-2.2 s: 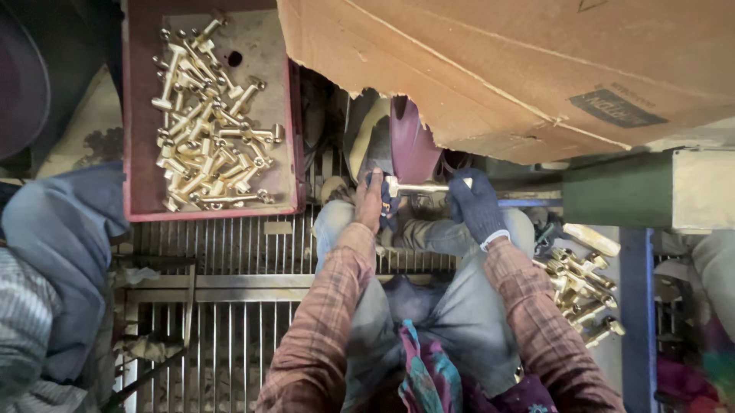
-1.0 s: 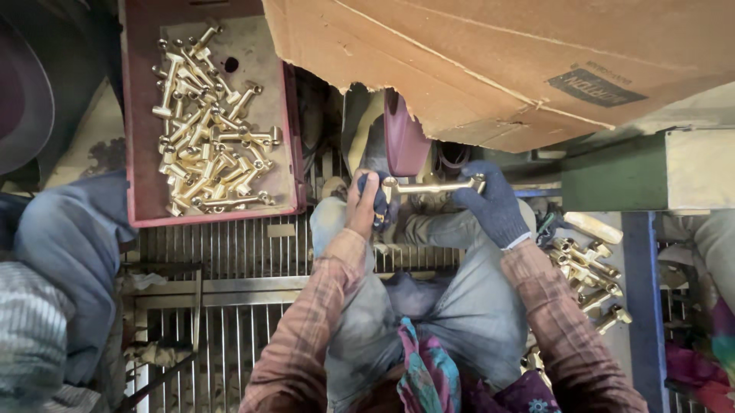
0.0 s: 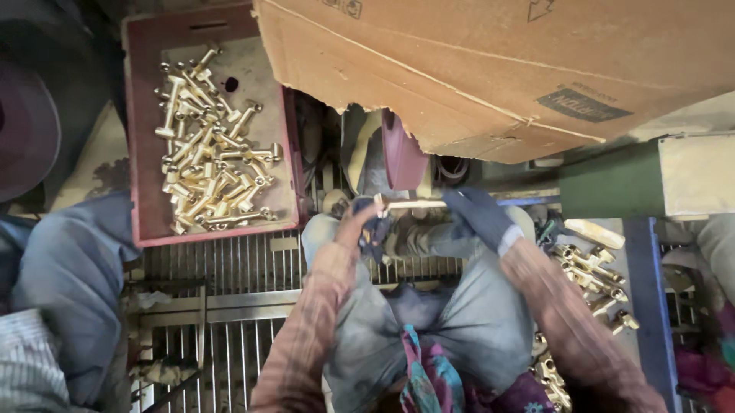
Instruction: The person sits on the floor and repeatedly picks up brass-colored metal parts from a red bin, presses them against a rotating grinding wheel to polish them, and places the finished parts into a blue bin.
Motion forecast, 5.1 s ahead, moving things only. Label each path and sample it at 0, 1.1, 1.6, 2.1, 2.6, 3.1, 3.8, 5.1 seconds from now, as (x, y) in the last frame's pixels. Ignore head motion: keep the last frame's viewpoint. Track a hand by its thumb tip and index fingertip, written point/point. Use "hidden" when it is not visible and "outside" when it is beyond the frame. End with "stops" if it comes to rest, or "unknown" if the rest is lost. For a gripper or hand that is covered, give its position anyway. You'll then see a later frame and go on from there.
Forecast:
brass T-shaped fitting: (413, 204) (381, 197) (375, 200) (384, 194) (383, 204) (419, 206) (419, 194) (419, 194)
dark blue cloth pad: (370, 225) (334, 207) (332, 220) (330, 201) (338, 218) (362, 213) (380, 210) (378, 212)
left hand: (377, 207)/(375, 205) (341, 187)/(344, 185) (334, 179)/(339, 199) (341, 191)/(342, 182) (347, 199)/(350, 195) (361, 193)/(370, 195) (367, 187)/(377, 190) (367, 185)/(374, 190)
right hand: (449, 191)/(445, 203) (421, 190)/(415, 185) (417, 191)/(410, 204) (428, 196)/(418, 182) (423, 190)/(420, 209) (451, 197)/(448, 195) (443, 183)/(442, 184) (444, 189)/(442, 185)

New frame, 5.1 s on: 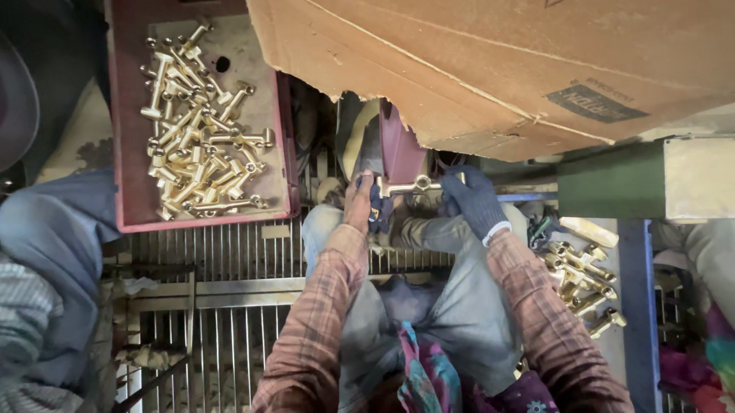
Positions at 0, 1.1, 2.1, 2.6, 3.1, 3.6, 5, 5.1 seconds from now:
brass T-shaped fitting: (421, 185) (390, 188) (374, 183) (379, 191) (373, 185) (377, 188) (225, 137) (225, 137)
brass T-shaped fitting: hidden hidden hidden hidden hidden hidden (538, 368) (556, 358)
dark blue cloth pad: (378, 201) (331, 192) (334, 199) (327, 191) (331, 193) (333, 213) (300, 249) (303, 251)
left hand: (368, 173)/(374, 178) (341, 178)/(342, 176) (338, 159)/(339, 179) (338, 181)/(339, 176) (340, 170)/(344, 170) (334, 180)/(341, 189) (314, 244)/(293, 239) (319, 249)/(301, 243)
right hand: (447, 181)/(446, 177) (438, 191)/(432, 172) (412, 182)/(406, 189) (426, 194)/(421, 176) (418, 179)/(411, 182) (419, 188)/(417, 185) (533, 366)/(535, 360) (559, 378)/(562, 359)

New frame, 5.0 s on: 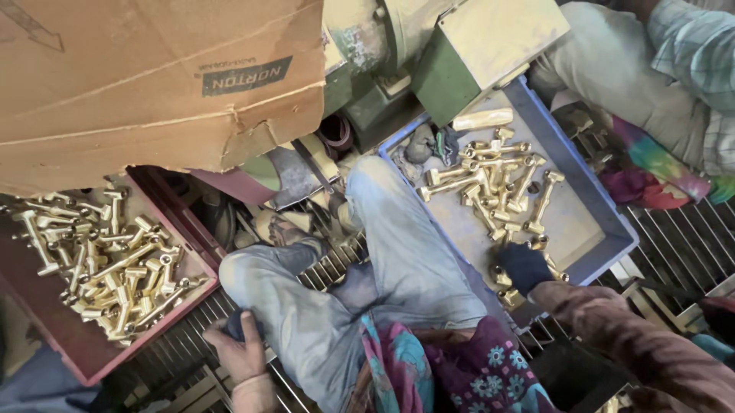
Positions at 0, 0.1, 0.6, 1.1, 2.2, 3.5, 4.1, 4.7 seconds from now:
brass T-shaped fitting: (505, 266) (508, 250) (467, 189) (296, 228) (292, 211) (291, 215) (284, 214) (276, 243)
dark blue cloth pad: (238, 326) (237, 327) (253, 281) (254, 263) (275, 246) (251, 254) (277, 249) (228, 284)
left hand: (246, 313)/(226, 323) (249, 316)/(232, 322) (254, 275)/(242, 265) (236, 249)/(246, 242) (248, 232)/(251, 229) (236, 241)/(247, 236) (246, 231)/(262, 229) (239, 273)/(228, 261)
right hand: (501, 268)/(500, 262) (520, 264)/(513, 247) (499, 203)/(500, 183) (318, 219)/(312, 206) (297, 198)/(300, 196) (311, 205)/(305, 185) (292, 193)/(311, 201) (314, 223)/(300, 202)

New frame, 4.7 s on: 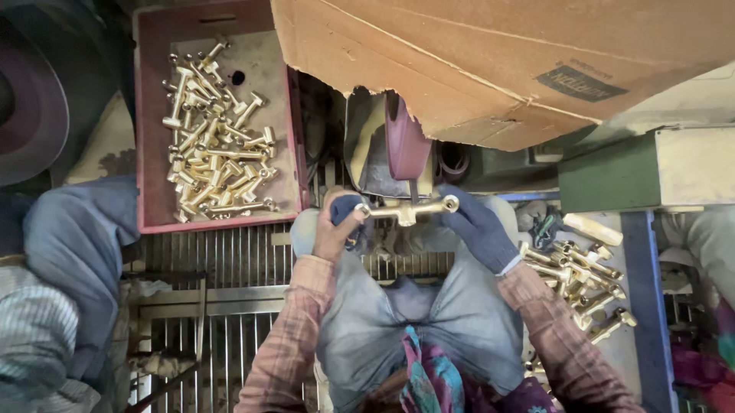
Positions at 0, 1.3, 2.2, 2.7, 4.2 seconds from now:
brass T-shaped fitting: (405, 211) (382, 192) (378, 186) (387, 204) (422, 206)
dark blue cloth pad: (346, 216) (336, 198) (338, 207) (331, 211) (368, 214)
left hand: (362, 214)/(356, 198) (340, 179)/(346, 182) (341, 181)/(343, 188) (342, 206)/(342, 196) (365, 191)/(373, 194)
right hand: (450, 217)/(447, 192) (419, 187)/(416, 178) (423, 176)/(414, 189) (434, 208)/(426, 190) (455, 203)/(454, 198)

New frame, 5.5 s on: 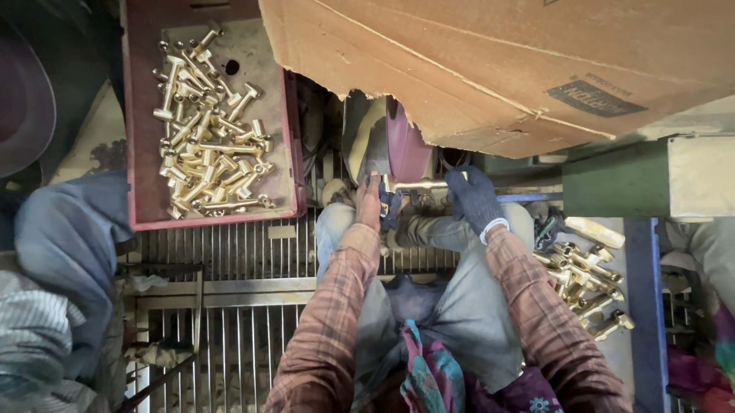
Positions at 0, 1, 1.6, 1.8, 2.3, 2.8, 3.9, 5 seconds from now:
brass T-shaped fitting: (423, 185) (438, 195) (420, 183) (419, 186) (402, 205) (389, 184) (387, 182) (387, 192)
dark blue cloth pad: (387, 201) (379, 202) (386, 201) (385, 205) (343, 207) (337, 188) (341, 191) (338, 205)
left hand: (373, 172)/(377, 171) (376, 185)/(381, 191) (373, 172)/(382, 173) (375, 174)/(385, 181) (351, 194)/(355, 190) (338, 166)/(347, 172) (342, 178)/(342, 171) (345, 180)/(346, 182)
right hand: (451, 172)/(449, 178) (468, 201)/(476, 181) (448, 175)/(451, 185) (444, 169)/(451, 186) (447, 211)/(444, 187) (426, 187)/(428, 170) (429, 175)/(421, 172) (436, 184)/(427, 193)

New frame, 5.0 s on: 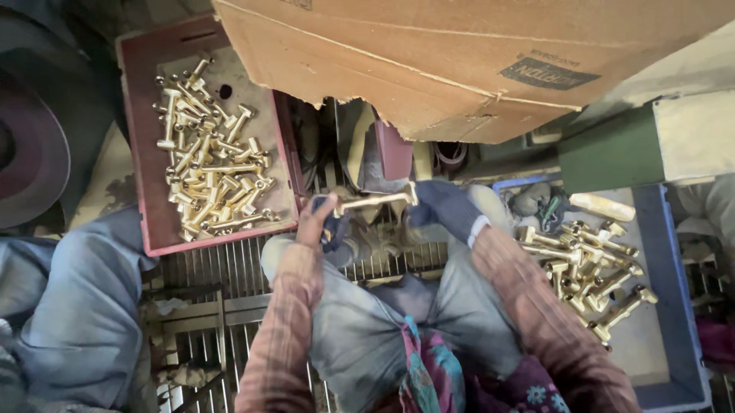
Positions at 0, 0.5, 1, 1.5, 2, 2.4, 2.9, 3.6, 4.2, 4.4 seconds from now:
brass T-shaped fitting: (374, 201) (374, 190) (368, 188) (374, 207) (368, 190) (366, 190) (427, 255) (417, 228) (411, 190) (409, 190)
dark blue cloth pad: (330, 221) (323, 204) (329, 213) (323, 224) (320, 203) (328, 218) (320, 253) (358, 229) (373, 211) (377, 212)
left hand: (332, 196)/(334, 198) (338, 195)/(334, 181) (331, 180)/(335, 185) (331, 205)/(332, 194) (330, 187)/(332, 178) (326, 184)/(335, 184) (336, 251)/(312, 242) (361, 209)/(365, 201) (363, 188)/(371, 189) (362, 186)/(366, 182)
right hand: (419, 186)/(412, 197) (420, 188)/(412, 169) (409, 174)/(402, 181) (419, 202)/(412, 194) (410, 185)/(403, 171) (403, 166)/(401, 186) (430, 245)/(422, 221) (442, 240)/(445, 211) (434, 183)/(435, 173) (432, 179)/(432, 181)

